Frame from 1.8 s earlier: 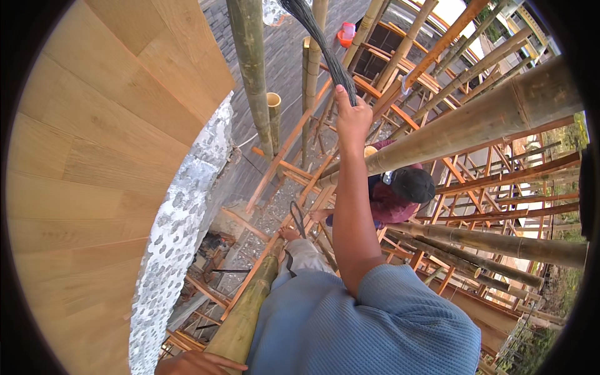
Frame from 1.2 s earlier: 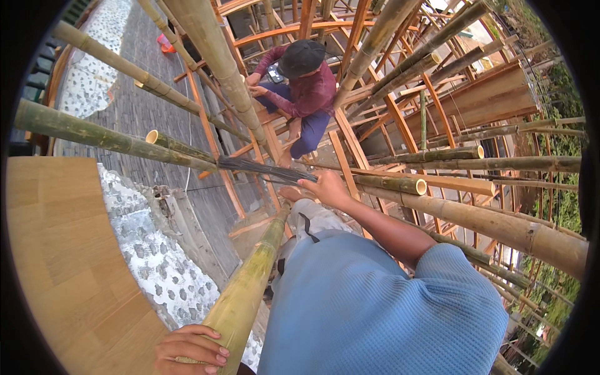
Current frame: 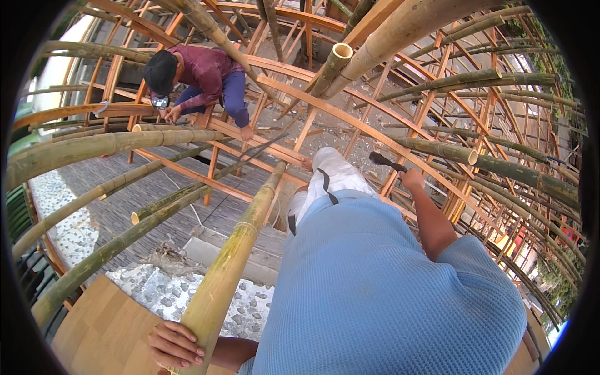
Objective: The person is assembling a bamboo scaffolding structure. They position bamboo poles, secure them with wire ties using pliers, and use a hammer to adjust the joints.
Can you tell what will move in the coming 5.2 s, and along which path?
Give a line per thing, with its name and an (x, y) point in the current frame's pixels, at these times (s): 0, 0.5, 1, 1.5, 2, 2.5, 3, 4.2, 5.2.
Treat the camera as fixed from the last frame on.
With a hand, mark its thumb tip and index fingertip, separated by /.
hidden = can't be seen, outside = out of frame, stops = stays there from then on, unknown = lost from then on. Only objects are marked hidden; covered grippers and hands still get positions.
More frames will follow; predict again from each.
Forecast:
bundle of dark tie wire: (387, 162) (379, 172) (404, 189) (393, 175) (386, 178) (414, 178) (463, 129) (448, 146) hidden
left hand: outside/(185, 367) (154, 367)/(173, 362) (158, 286)/(165, 287) (311, 154)/(311, 161) (374, 114)/(381, 119) (424, 153)/(419, 154) (471, 141)/(465, 138) (471, 134)/(461, 129) (462, 136)/(455, 137)
right hand: (398, 172)/(407, 176) (394, 185)/(401, 194) (410, 201)/(414, 207) (400, 189)/(404, 194) (386, 240)/(376, 242) (406, 310)/(404, 308) (426, 307)/(427, 319) (418, 312)/(409, 318) (475, 263)/(474, 262)

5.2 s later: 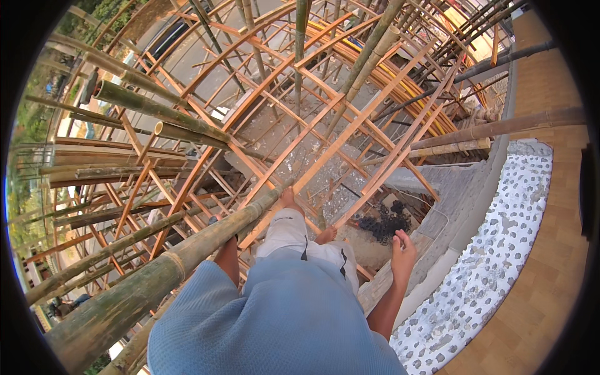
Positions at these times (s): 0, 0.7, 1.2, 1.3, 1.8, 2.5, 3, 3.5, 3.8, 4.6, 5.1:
bundle of dark tie wire: hidden (226, 223) (223, 230) (224, 236) (228, 232) (232, 233) (229, 237) (240, 255) (276, 270) (188, 159) (148, 148)
left hand: (227, 206)/(231, 213) (233, 222)/(238, 231) (227, 222)/(233, 229) (228, 225)/(234, 231) (233, 226)/(236, 233) (234, 227)/(241, 233) (229, 230)/(238, 233) (236, 266)/(241, 260) (285, 294)/(286, 284) (189, 145)/(199, 149) (145, 144)/(155, 136)
right hand: (395, 240)/(397, 233) (214, 120)/(213, 117) (93, 100)/(91, 79) (86, 108)/(84, 81) (92, 105)/(92, 89) (93, 102)/(90, 84) (97, 101)/(92, 83) (96, 101)/(89, 84) (101, 97)/(89, 88) (184, 81)/(185, 83) (141, 132)/(142, 139)

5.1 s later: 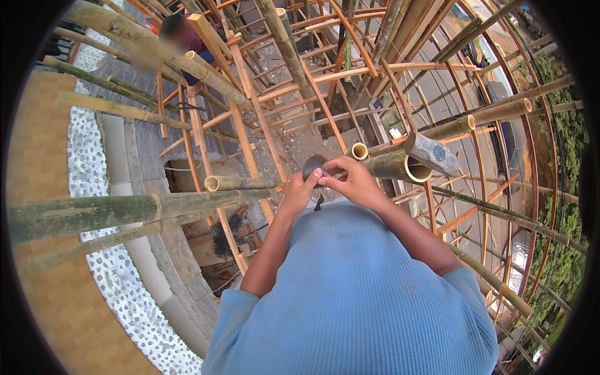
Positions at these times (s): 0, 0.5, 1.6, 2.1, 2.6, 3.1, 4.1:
bundle of dark tie wire: (313, 167) (313, 183) (306, 181) (295, 186) (296, 183) (314, 178) (261, 172)
left hand: (316, 169)/(325, 177) (332, 185)/(331, 180) (325, 185)/(325, 185) (308, 180)/(311, 192) (304, 182)/(306, 190) (326, 182)/(322, 184) (272, 170)/(270, 175)
right hand: (325, 180)/(326, 167) (331, 182)/(329, 179) (332, 177)/(328, 179) (325, 173)/(324, 180) (313, 186)/(316, 193) (315, 175)/(319, 184) (359, 188)/(352, 192)

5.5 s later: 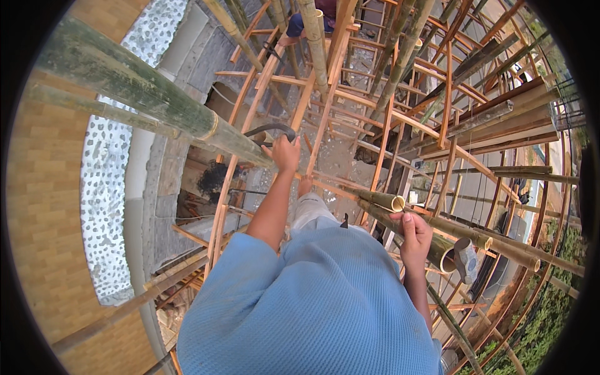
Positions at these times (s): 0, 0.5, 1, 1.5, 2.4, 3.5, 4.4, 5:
bundle of dark tie wire: (275, 130) (282, 142) (283, 144) (290, 152) stops
single strand of tie wire: (405, 208) (404, 204) (397, 205) (378, 215) (504, 215) (492, 215) (488, 232) (495, 237)
left hand: (298, 139)/(289, 141) (313, 159)/(305, 161) (310, 170)/(305, 162) (367, 207)/(370, 185) (462, 30)/(430, 36) (478, 2)/(464, 30) (441, 0)/(429, 35) (424, 44)/(408, 74)
right hand: (407, 214)/(393, 216) (406, 206)/(393, 210) (401, 207)/(388, 212) (384, 219)/(377, 226) (534, 280)/(530, 278) (468, 324)/(473, 320) (488, 309)/(489, 304) unknown

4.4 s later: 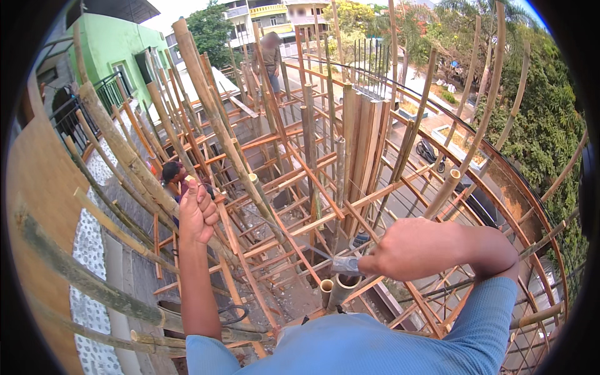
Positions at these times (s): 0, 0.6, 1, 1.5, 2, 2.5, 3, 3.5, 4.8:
single strand of tie wire: (305, 246) (289, 247) (282, 285) (225, 201) (265, 303) (265, 337) (255, 356) (241, 343) (242, 346)
left hand: (192, 179)/(202, 201) (207, 205)/(215, 226) (180, 191)/(192, 213) (215, 204)/(225, 221) (205, 281)/(227, 292) (251, 369)/(255, 370) (241, 357)/(253, 367) (223, 362)/(235, 372) (202, 342)/(213, 355)
right hand: (385, 263)/(387, 260) (371, 238)/(368, 244) (376, 308)/(383, 299) (379, 139)/(377, 133) (286, 315)/(284, 312) (313, 331)/(306, 332) (268, 350)/(263, 350) (267, 337)/(269, 338) (285, 342)/(281, 342)

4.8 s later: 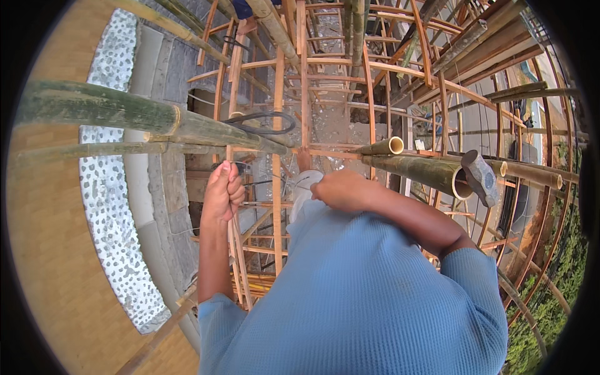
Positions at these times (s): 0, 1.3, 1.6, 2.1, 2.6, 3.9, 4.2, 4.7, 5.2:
single strand of tie wire: (274, 178) (274, 175) (268, 203) (263, 198) (266, 177) (289, 183) (304, 184) (307, 190) (322, 184)
left hand: (224, 160)/(231, 180) (260, 175)/(264, 191) (231, 167)/(237, 182) (244, 177)/(249, 191) (203, 157)/(212, 172) (281, 187)/(291, 199) (285, 188)/(290, 205) (297, 186)/(300, 202) (308, 173)/(305, 190)
right hand: (328, 194)/(322, 191) (295, 182)/(294, 184) (308, 219)/(311, 218) (295, 219)/(293, 221) (315, 189)/(311, 202) (332, 183)/(314, 173) (332, 180)/(321, 178) (327, 201)/(321, 201) (347, 198)/(346, 199)

